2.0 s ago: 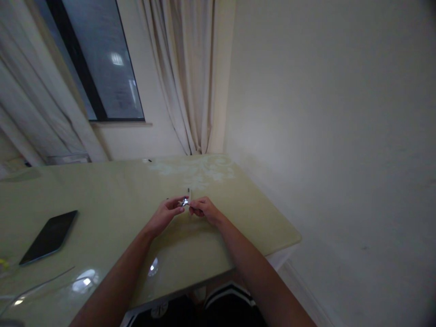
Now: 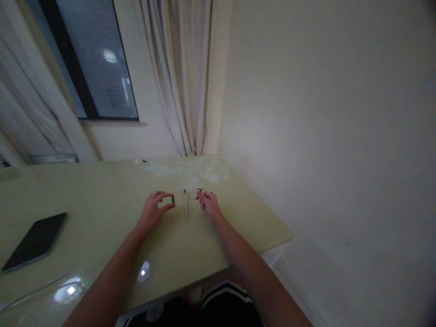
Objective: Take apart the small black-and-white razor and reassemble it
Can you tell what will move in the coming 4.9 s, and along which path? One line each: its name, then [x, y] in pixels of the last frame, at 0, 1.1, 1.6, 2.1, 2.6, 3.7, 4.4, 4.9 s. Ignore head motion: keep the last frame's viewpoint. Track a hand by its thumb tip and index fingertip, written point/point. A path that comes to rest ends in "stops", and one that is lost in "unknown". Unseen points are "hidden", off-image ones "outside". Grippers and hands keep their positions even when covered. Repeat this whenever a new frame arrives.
black-and-white razor handle: [202, 194] [195, 204] [194, 201] [194, 203] [194, 204] [195, 203] [224, 193] [224, 195]
small razor blade cartridge: [173, 200] [184, 205] [182, 199] [182, 202] [182, 202] [182, 202] [218, 188] [219, 188]
white toothbrush with dark bristles: [186, 203] [186, 203] [186, 203] [186, 203] [186, 203] [186, 203] [190, 203] [240, 184]
left hand: [175, 203]/[174, 196] [186, 204]/[189, 205] [182, 203]/[185, 194] [183, 205]/[184, 195] [184, 206]/[185, 196] [185, 202]/[183, 198] [184, 209]/[180, 217] [213, 196]/[211, 196]
right hand: [198, 191]/[197, 200] [184, 205]/[185, 203] [188, 202]/[185, 201] [186, 204]/[184, 202] [186, 205]/[183, 204] [185, 204]/[184, 202] [220, 191]/[220, 193] [224, 183]/[218, 190]

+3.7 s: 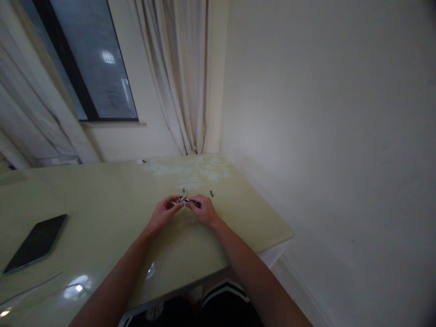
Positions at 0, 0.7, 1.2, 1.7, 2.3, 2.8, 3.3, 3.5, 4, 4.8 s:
black-and-white razor handle: [193, 202] [223, 191] stops
small razor blade cartridge: [212, 193] [212, 193] [211, 192] [202, 196] [190, 202] [189, 200] [191, 200] [192, 204] [188, 198] [186, 197]
small razor blade cartridge: [181, 200] [218, 186] stops
white toothbrush with dark bristles: [185, 203] [186, 201] [234, 182] [224, 182] [197, 192] [200, 191] [203, 190] [202, 192] [200, 193] [194, 193]
left hand: [184, 200]/[183, 197] [184, 207]/[180, 215] [213, 194]/[211, 194] [201, 202]/[203, 203] [190, 204]/[191, 192] [191, 203]/[190, 197] [193, 204]/[189, 204] [195, 207]/[191, 207] [186, 198]/[186, 194] [188, 200]/[186, 192]
right hand: [184, 202]/[184, 200] [220, 189]/[221, 190] [224, 181]/[217, 188] [215, 181]/[211, 192] [191, 196]/[196, 205] [193, 197]/[195, 200] [194, 196]/[193, 197] [192, 197]/[193, 199] [192, 198]/[191, 201] [196, 191]/[193, 199]

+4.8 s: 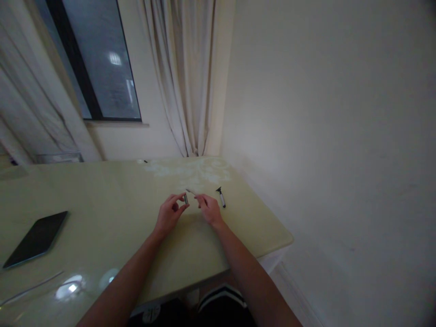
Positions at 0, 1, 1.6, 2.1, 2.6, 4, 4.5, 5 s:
white toothbrush with dark bristles: [196, 195] [193, 201] [190, 201] [187, 204] [187, 205] [190, 203] [186, 206] [186, 206]
left hand: [188, 203]/[186, 194] [184, 201]/[184, 192] [181, 201]/[182, 193] stops
right hand: [197, 194]/[193, 202] [194, 200]/[192, 206] [190, 202]/[187, 207] [189, 203]/[186, 209] stops

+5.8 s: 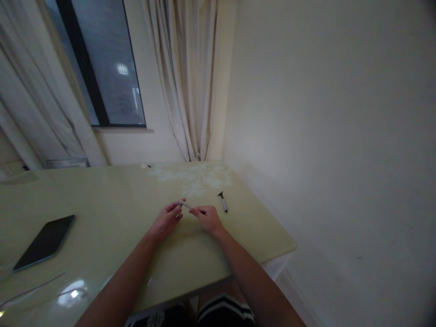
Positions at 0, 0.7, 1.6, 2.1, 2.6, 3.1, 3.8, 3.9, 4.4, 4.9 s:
small razor blade cartridge: [182, 203] [181, 204] [182, 204] [183, 203] [182, 202] [175, 198] [181, 200] [181, 200] [202, 200] [214, 202]
white toothbrush with dark bristles: [191, 209] [188, 211] [188, 211] [195, 207] [194, 207] [209, 202] [203, 209] [203, 209] [203, 209] [206, 197]
left hand: [181, 207]/[183, 200] [181, 207]/[183, 200] [182, 207]/[184, 200] [183, 207]/[183, 201] [183, 207]/[183, 201] [177, 200]/[177, 195] [183, 205]/[182, 195] [184, 205]/[183, 196] [204, 205]/[202, 196] [212, 203]/[211, 200]
right hand: [190, 209]/[189, 215] [190, 209]/[187, 216] [190, 207]/[187, 216] [193, 204]/[192, 213] [192, 205]/[190, 214] [208, 207]/[205, 200] [225, 203]/[225, 200] [225, 202]/[225, 199] [226, 201]/[225, 199] [222, 200]/[221, 199]

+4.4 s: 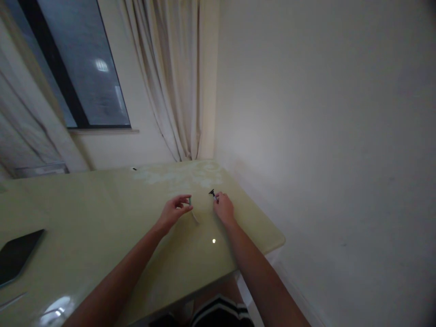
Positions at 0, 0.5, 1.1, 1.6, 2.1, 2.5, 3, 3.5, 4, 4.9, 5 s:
black-and-white razor handle: [216, 198] [215, 199] [213, 197] [218, 201] [214, 198] [214, 199] [214, 199] [215, 198] [185, 202] [157, 209] [157, 210]
small razor blade cartridge: [190, 201] [204, 202] [202, 203] [203, 202] [203, 201] [202, 200] [203, 200] [179, 206] [148, 213] hidden hidden
small razor blade cartridge: [211, 192] [213, 192] [213, 192] [213, 191] [209, 190] [209, 190] [209, 190] [210, 190] [178, 194] [155, 199] [155, 199]
white toothbrush with dark bristles: [193, 213] [194, 198] [196, 183] [225, 193] [225, 192] [225, 196] [224, 196] [222, 195] [222, 195] [222, 196] [207, 198]
left hand: [193, 206]/[191, 197] [203, 203]/[202, 200] [183, 199]/[183, 194] [204, 204]/[202, 200] [203, 201]/[201, 197] [203, 202]/[201, 198] [203, 202]/[200, 197] [180, 210]/[179, 204] [149, 215]/[148, 211] [156, 211]/[156, 205] [164, 215]/[162, 205]
right hand: [217, 200]/[216, 197] [212, 199]/[211, 198] [209, 201]/[208, 202] [223, 198]/[226, 197] [217, 198]/[219, 196] [228, 201]/[226, 198] [226, 200]/[226, 196] [217, 201]/[214, 198] [187, 207]/[183, 202] [223, 198]/[220, 195] [211, 201]/[208, 200]

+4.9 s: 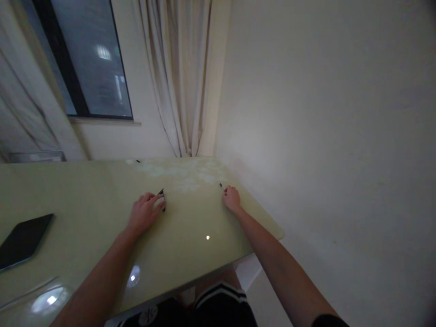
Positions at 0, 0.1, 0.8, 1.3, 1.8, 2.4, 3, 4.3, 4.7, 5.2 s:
black-and-white razor handle: [163, 201] [164, 202] [164, 202] [164, 202] [164, 202] [164, 202] [162, 201] [189, 206] stops
small razor blade cartridge: [161, 192] [161, 192] [161, 192] [161, 192] [161, 192] [161, 192] [160, 192] [184, 204] stops
white toothbrush with dark bristles: [226, 193] [213, 194] [177, 200] stops
left hand: [162, 203]/[161, 198] [169, 207]/[167, 198] [163, 208]/[164, 202] [154, 200]/[155, 198] [157, 202]/[155, 206] [148, 202]/[151, 200] [165, 205]/[159, 212] [185, 207]/[184, 198] [185, 208]/[185, 200] [187, 209]/[188, 200]
right hand: [226, 194]/[223, 192] [214, 197]/[211, 196] [172, 209]/[174, 200] [174, 211]/[173, 212] [176, 205]/[177, 201] [185, 202]/[188, 207] [190, 200]/[191, 209] [189, 204]/[186, 215] [191, 203]/[187, 216] [192, 203]/[190, 217]

